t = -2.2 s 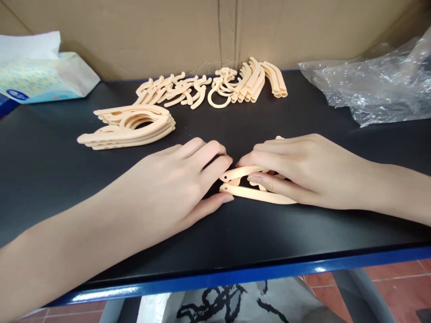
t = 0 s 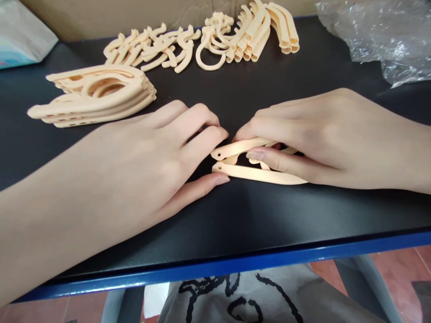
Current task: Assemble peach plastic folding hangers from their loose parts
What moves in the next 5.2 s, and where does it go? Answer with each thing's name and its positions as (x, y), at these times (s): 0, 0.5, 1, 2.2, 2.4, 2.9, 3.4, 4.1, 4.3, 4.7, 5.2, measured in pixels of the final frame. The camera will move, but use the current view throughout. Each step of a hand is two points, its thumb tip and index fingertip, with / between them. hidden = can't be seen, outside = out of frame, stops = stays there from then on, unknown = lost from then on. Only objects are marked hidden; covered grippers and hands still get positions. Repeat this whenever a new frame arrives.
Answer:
peach folding hanger, partly assembled: (259, 161) (261, 160) (271, 104) (264, 151) (267, 144) (272, 113) (280, 90) (275, 94) (272, 96) (265, 106) (264, 112)
left hand: (226, 176)/(221, 138) (224, 179)/(222, 135) (223, 181)/(218, 146) (224, 160)/(234, 150) (228, 163)/(247, 122) (235, 190)/(255, 163) (246, 214)/(255, 156) (233, 204)/(243, 137) (232, 200)/(237, 132) (219, 142)/(220, 89) (222, 136)/(216, 140)
right hand: (254, 154)/(240, 150) (254, 154)/(241, 150) (259, 98)/(261, 103) (250, 173)/(262, 149) (256, 155)/(263, 142) (261, 124)/(255, 110) (265, 104)/(270, 90) (261, 108)/(264, 87) (258, 105)/(258, 88) (241, 135)/(242, 109) (248, 100)/(249, 106)

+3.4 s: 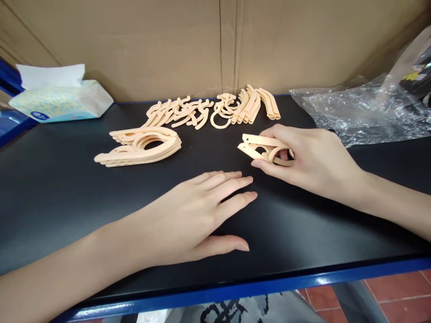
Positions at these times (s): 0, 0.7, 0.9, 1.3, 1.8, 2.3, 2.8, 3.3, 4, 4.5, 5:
peach folding hanger, partly assembled: (269, 151) (267, 152) (265, 153) (260, 162) (260, 168) (261, 167) (258, 172) (258, 179) (253, 185) (223, 205) (227, 216)
small peach clip lever: (293, 142) (293, 142) (293, 142) (293, 142) (293, 142) (293, 142) (293, 142) (293, 142) (293, 142) (289, 148) (285, 154)
left hand: (250, 241)/(255, 195) (240, 233)/(246, 180) (239, 230)/(242, 176) (230, 186)/(231, 152) (232, 181)/(228, 184) (231, 181)/(226, 184) (238, 184)/(241, 172) (239, 196)/(245, 182) (224, 172)/(233, 176) (222, 164)/(229, 163) (230, 185)/(238, 174)
right hand: (261, 160)/(263, 149) (258, 160)/(259, 146) (256, 158)/(256, 145) (245, 180)/(245, 161) (249, 163)/(250, 162) (261, 135)/(255, 132) (255, 151)/(240, 133) (246, 188)/(235, 146) (248, 170)/(239, 150) (261, 169)/(266, 162) (270, 154)/(275, 155)

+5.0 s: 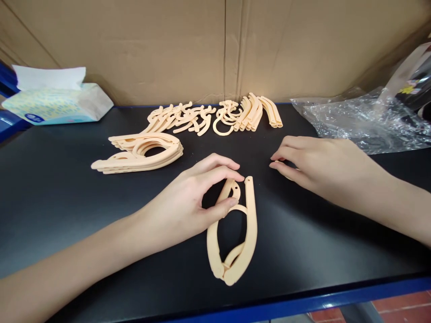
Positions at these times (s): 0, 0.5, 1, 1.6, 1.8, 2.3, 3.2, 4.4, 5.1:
peach folding hanger, partly assembled: (232, 229) (217, 205) (233, 206) (239, 195) (239, 194) (234, 184) (235, 187) stops
small peach clip lever: (289, 162) (285, 169) (259, 180) (252, 188) (260, 179) (264, 177) (268, 180) (268, 186) (269, 189)
left hand: (235, 196)/(244, 184) (237, 203)/(230, 197) (231, 212)/(233, 218) (240, 210)/(255, 205) (243, 209)/(252, 196) (241, 198)/(250, 185) (241, 201)/(253, 181) (241, 204)/(250, 185) (241, 203)/(250, 189)
right hand: (274, 162)/(279, 164) (286, 167)/(299, 179) (262, 181)/(261, 182) (260, 191)/(254, 195) (266, 185)/(255, 187) (265, 183)/(253, 185) (253, 195)/(254, 186) (253, 195)/(257, 191) (255, 197)/(268, 197)

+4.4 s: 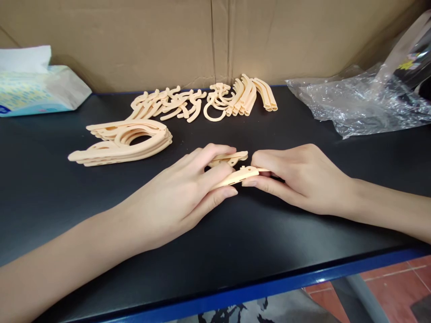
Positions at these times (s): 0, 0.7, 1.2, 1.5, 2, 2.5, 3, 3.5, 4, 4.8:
peach folding hanger, partly assembled: (228, 174) (229, 174) (231, 181) stops
small peach clip lever: (261, 170) (262, 173) (264, 178) (264, 180) (263, 181) (262, 186) (262, 184) (263, 184) (262, 183) (259, 181)
left hand: (233, 190)/(243, 170) (233, 189)/(242, 175) (236, 196)/(246, 179) (235, 196)/(245, 178) (233, 195)/(243, 179) (230, 195)/(241, 181) stops
right hand: (245, 180)/(250, 176) (248, 182)/(262, 182) (246, 191)/(266, 184) (246, 190)/(263, 184) (245, 189)/(260, 183) (246, 192)/(252, 186) (245, 194)/(259, 187) (246, 193)/(259, 187) (245, 190)/(258, 186) (244, 190)/(249, 180)

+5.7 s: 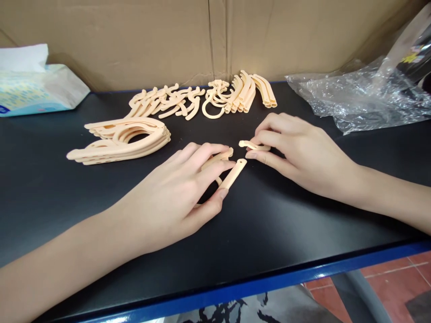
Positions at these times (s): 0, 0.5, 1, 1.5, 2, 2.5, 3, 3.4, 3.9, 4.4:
peach folding hanger, partly assembled: (222, 177) (220, 178) (223, 179) (228, 182) (226, 182) (226, 183) (227, 184) (228, 185) (228, 186) (228, 188)
small peach clip lever: (253, 145) (252, 151) (254, 161) (256, 154) (255, 158) (253, 165) (254, 171) (253, 171) stops
left hand: (225, 188)/(237, 167) (219, 188)/(238, 177) (216, 188)/(239, 181) (219, 193)/(246, 183) (220, 192)/(244, 183) (221, 192)/(246, 179) (222, 191)/(246, 180) (223, 191)/(245, 179) (224, 192)/(242, 184) (224, 194)/(239, 187)
right hand: (251, 151)/(252, 154) (249, 156)/(250, 159) (247, 165)/(244, 162) (248, 161)/(249, 158) (246, 168)/(252, 164) (245, 179)/(259, 176) (246, 178)/(255, 179) (246, 180)/(253, 178) (247, 182)/(255, 181) (245, 184)/(259, 183)

